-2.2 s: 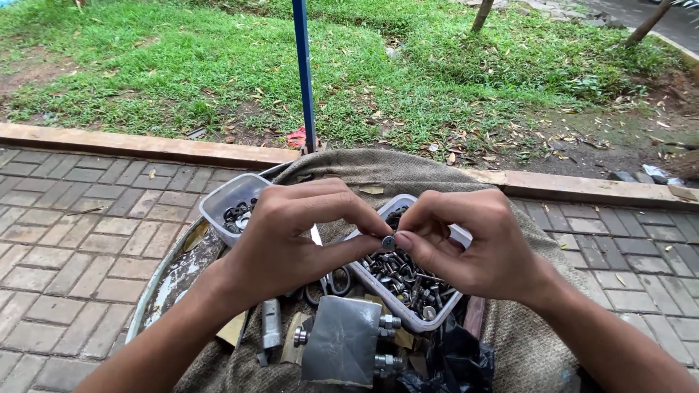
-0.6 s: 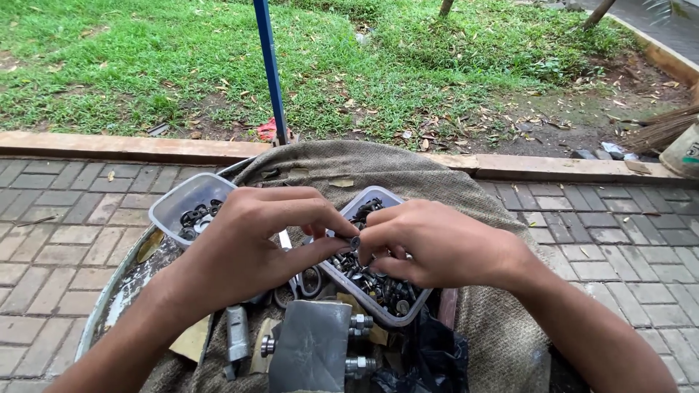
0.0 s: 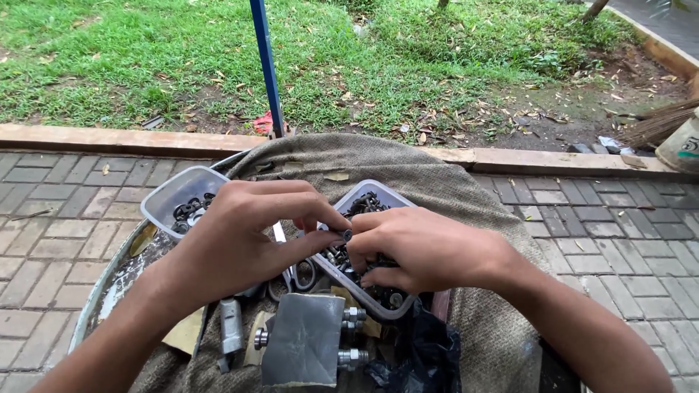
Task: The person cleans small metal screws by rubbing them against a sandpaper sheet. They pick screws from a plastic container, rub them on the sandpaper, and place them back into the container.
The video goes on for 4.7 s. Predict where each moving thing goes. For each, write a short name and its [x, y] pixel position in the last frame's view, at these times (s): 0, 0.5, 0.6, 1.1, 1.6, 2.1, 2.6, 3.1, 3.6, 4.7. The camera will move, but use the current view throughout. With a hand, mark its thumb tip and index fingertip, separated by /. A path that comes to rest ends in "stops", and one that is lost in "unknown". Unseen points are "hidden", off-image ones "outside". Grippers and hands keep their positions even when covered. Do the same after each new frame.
dark cross-head screw: [345, 235] [346, 228] [348, 228] [355, 227] [351, 226] [350, 223] [347, 223] [345, 223] [343, 221] [339, 218]
left hand: [331, 242]/[339, 236] [331, 237]/[340, 228] [334, 239]/[344, 225] [336, 237]/[347, 224] [332, 237]/[345, 223] [334, 235]/[344, 223] [332, 234]/[341, 223] [330, 234]/[338, 224] [329, 232]/[336, 222] [327, 228]/[334, 213]
right hand: [371, 284]/[370, 272] [381, 282]/[363, 272] [384, 284]/[369, 274] [392, 241]/[388, 239] [384, 272]/[361, 257] [395, 251]/[386, 250] [397, 269]/[359, 253] [390, 268]/[369, 258] [362, 241]/[356, 234] [367, 234]/[369, 204]

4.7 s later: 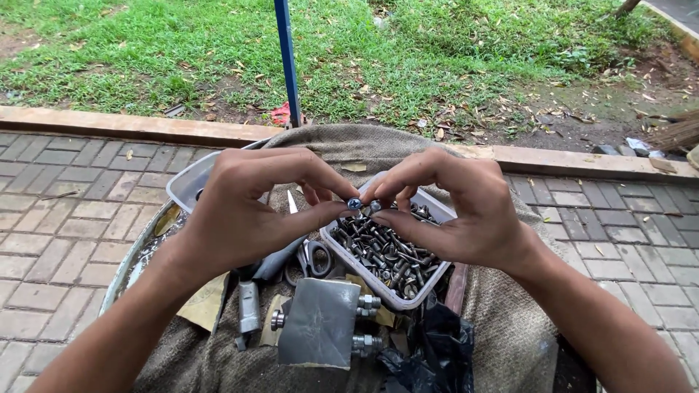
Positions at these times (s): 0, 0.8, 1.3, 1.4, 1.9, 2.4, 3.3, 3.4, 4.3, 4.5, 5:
dark cross-head screw: [354, 204] [358, 211] [354, 213] [355, 216] [352, 212] [354, 215] [306, 271] [292, 287] outside stops
small silver screw: [375, 205] [378, 209] [380, 206] [383, 205] [387, 206] [384, 205] [385, 198] [387, 198] [342, 301] [341, 302] [359, 298]
left hand: [341, 214]/[349, 198] [345, 224]/[350, 206] [346, 224]/[348, 205] [348, 226]/[350, 206] [347, 228]/[346, 202] [349, 230]/[349, 206] [283, 288]/[295, 272] [265, 302]/[281, 286] [318, 311]/[284, 286] [319, 310]/[273, 286] [319, 311]/[273, 296]
right hand: [380, 221]/[384, 191] [386, 225]/[392, 202] [388, 224]/[393, 200] [389, 224]/[396, 199] [392, 223]/[403, 203] [390, 222]/[402, 202] [395, 211]/[398, 197] [396, 211]/[400, 195] [357, 308]/[333, 298] [355, 307]/[340, 300] [346, 305]/[347, 301]

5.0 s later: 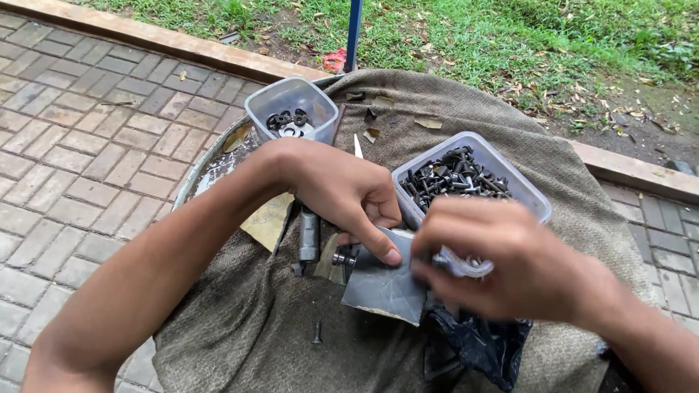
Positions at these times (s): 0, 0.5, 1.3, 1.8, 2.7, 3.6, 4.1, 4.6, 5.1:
small silver screw: [437, 261] [420, 245] [428, 257] [429, 304] [418, 267] [417, 268] [415, 298] [415, 288] [418, 254]
left hand: [388, 266]/[341, 244] [385, 265]/[341, 251] [383, 268]/[352, 261] [384, 270]/[351, 263] [382, 264]/[343, 259] stops
right hand: [420, 266]/[426, 262] [421, 251]/[423, 244] [429, 271]/[425, 271] [416, 314]/[426, 309] [430, 278]/[411, 268] [415, 281]/[409, 276] [412, 309]/[414, 304] [410, 301]/[411, 297] [411, 266]/[421, 264]

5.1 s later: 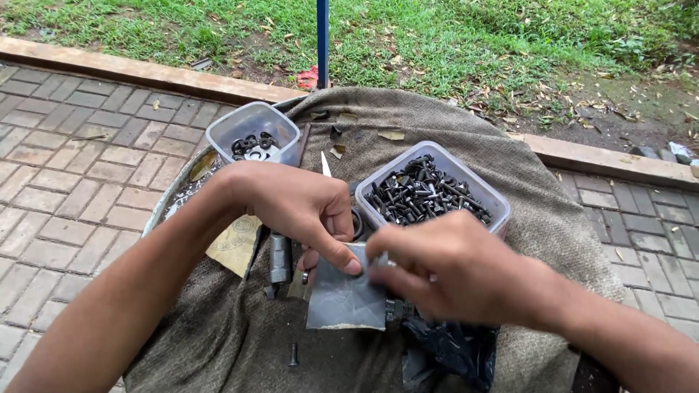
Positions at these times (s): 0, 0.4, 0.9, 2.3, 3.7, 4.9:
small silver screw: [380, 261] [378, 296] [380, 290] [384, 305] [380, 302] [377, 255]
right hand: [375, 273]/[382, 270] [376, 306]/[371, 300] [381, 300]/[376, 297] [374, 315]/[393, 315] [374, 318]/[379, 313] [379, 265]/[381, 262]

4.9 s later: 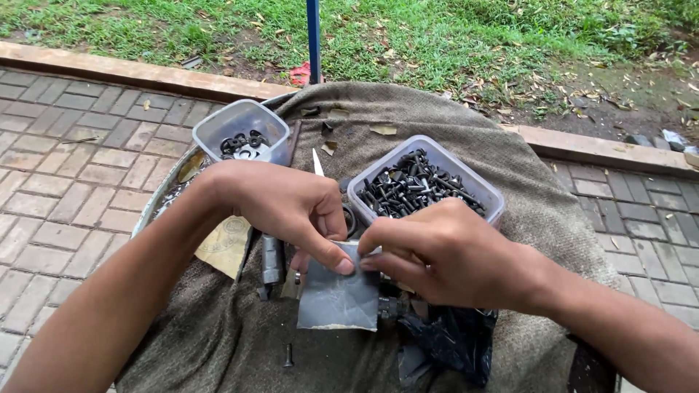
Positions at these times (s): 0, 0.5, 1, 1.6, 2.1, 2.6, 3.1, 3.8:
small silver screw: [371, 253] [373, 254] [374, 255] [384, 263] [374, 254] [376, 279] [369, 277] [379, 272]
right hand: [373, 264]/[375, 261] [377, 262]/[372, 256] [376, 266]/[372, 265] [373, 276]/[384, 280] [368, 262]/[395, 265] [366, 290]/[386, 286] [367, 287]/[370, 281] [379, 282]/[381, 275]

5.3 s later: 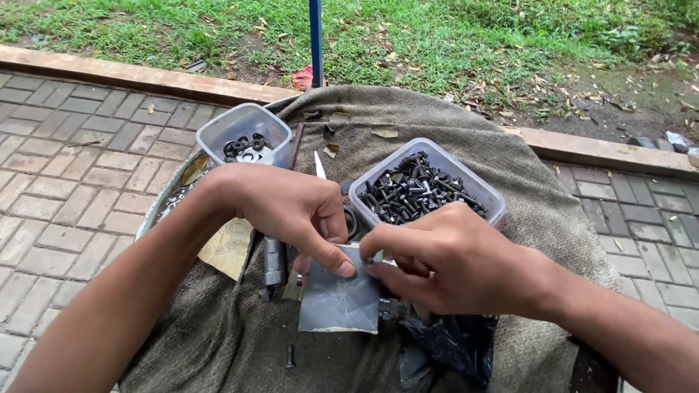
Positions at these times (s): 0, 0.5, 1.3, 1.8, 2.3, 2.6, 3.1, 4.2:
small silver screw: [374, 259] [378, 257] [374, 253] [374, 252] [374, 263] [378, 260] [373, 255] [382, 307]
right hand: [379, 272]/[374, 261] [378, 270]/[378, 266] [379, 264]/[377, 256] [380, 263]/[378, 258] [376, 276]/[369, 270] [375, 271]/[375, 271] [376, 263]/[376, 263] [378, 319]/[377, 315]

